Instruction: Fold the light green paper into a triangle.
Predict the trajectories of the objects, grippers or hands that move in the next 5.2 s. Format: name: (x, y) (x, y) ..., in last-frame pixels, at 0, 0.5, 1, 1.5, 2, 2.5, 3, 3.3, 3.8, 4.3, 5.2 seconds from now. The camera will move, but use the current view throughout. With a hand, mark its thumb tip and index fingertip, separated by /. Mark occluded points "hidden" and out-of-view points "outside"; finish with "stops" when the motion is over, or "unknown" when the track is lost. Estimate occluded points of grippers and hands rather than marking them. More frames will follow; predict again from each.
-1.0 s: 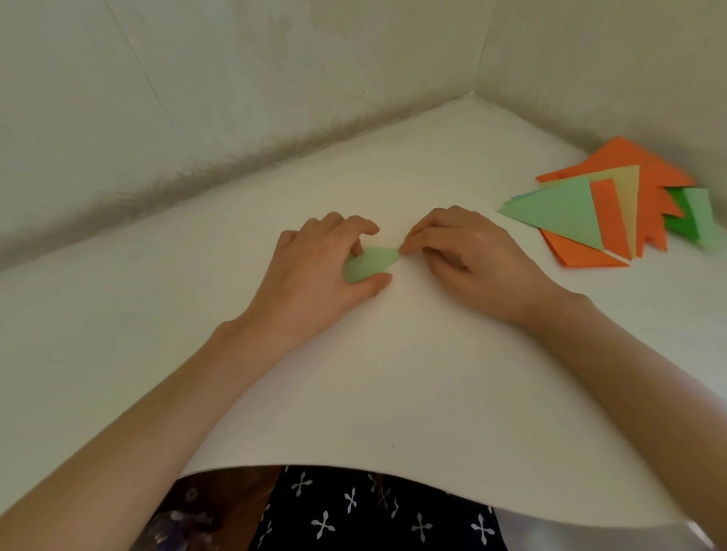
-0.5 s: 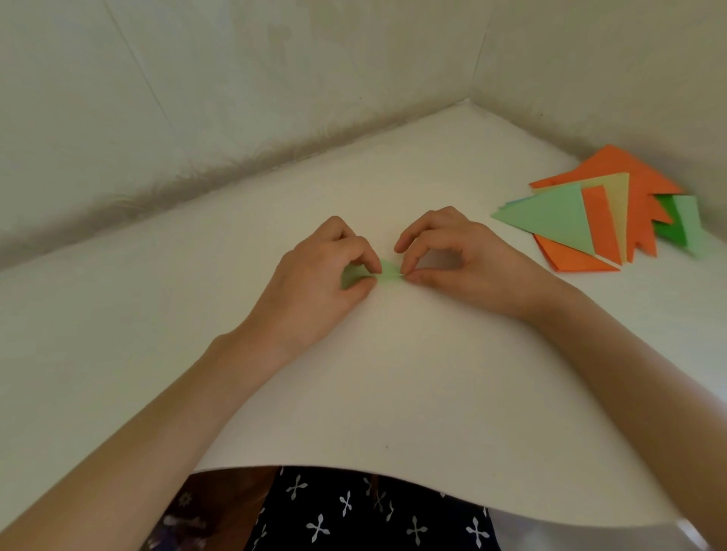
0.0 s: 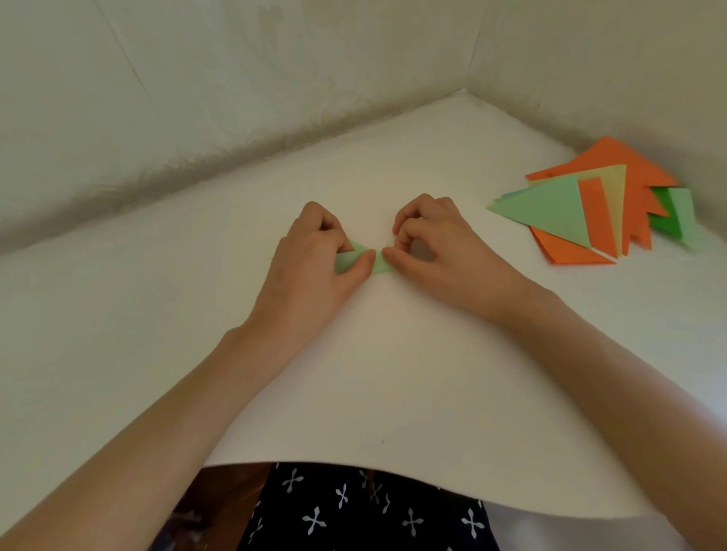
light green paper: (356, 258) (337, 247) (344, 261) (347, 261) (358, 267) (354, 274) (361, 278) (365, 258) (366, 251) (351, 226) (364, 245)
left hand: (368, 250)/(346, 263) (360, 270)/(377, 265) (301, 286)/(323, 278) (318, 279)/(332, 277) (346, 283)/(346, 248) (323, 271)/(339, 245) (350, 264)/(334, 257) (356, 258)/(345, 222) (333, 219)/(334, 210) (323, 201)/(324, 190) (321, 208)/(345, 223)
right hand: (385, 254)/(400, 261) (388, 252)/(404, 258) (387, 250)/(404, 252) (388, 251)/(402, 251) (382, 279)/(375, 257) (392, 277)/(389, 283) (378, 277)/(369, 256) (387, 239)/(385, 248) (391, 224)/(392, 184) (389, 235)/(390, 220) (409, 230)/(398, 224)

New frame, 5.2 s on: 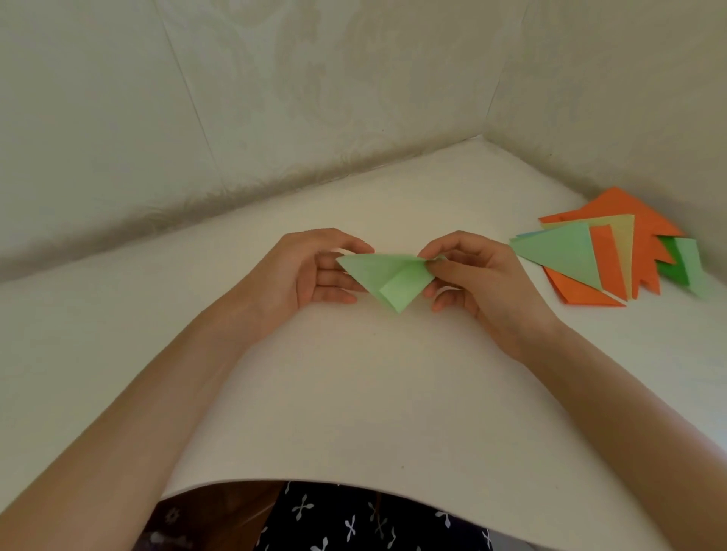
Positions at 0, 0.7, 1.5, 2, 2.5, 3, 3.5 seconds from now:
light green paper: (389, 276) (381, 299) (404, 263) (386, 295) (467, 254) (576, 251) (570, 254)
left hand: (351, 240)/(372, 255) (392, 272)/(395, 276) (321, 226)/(327, 233) (386, 281)/(386, 287) (440, 238)/(438, 229) (534, 242)/(550, 225) (521, 247)/(536, 241)
right hand: (430, 265)/(422, 259) (411, 269)/(411, 282) (441, 245)/(433, 255) (403, 273)/(399, 276) (498, 274)/(495, 248) (595, 265)/(621, 258) (605, 272)/(598, 260)

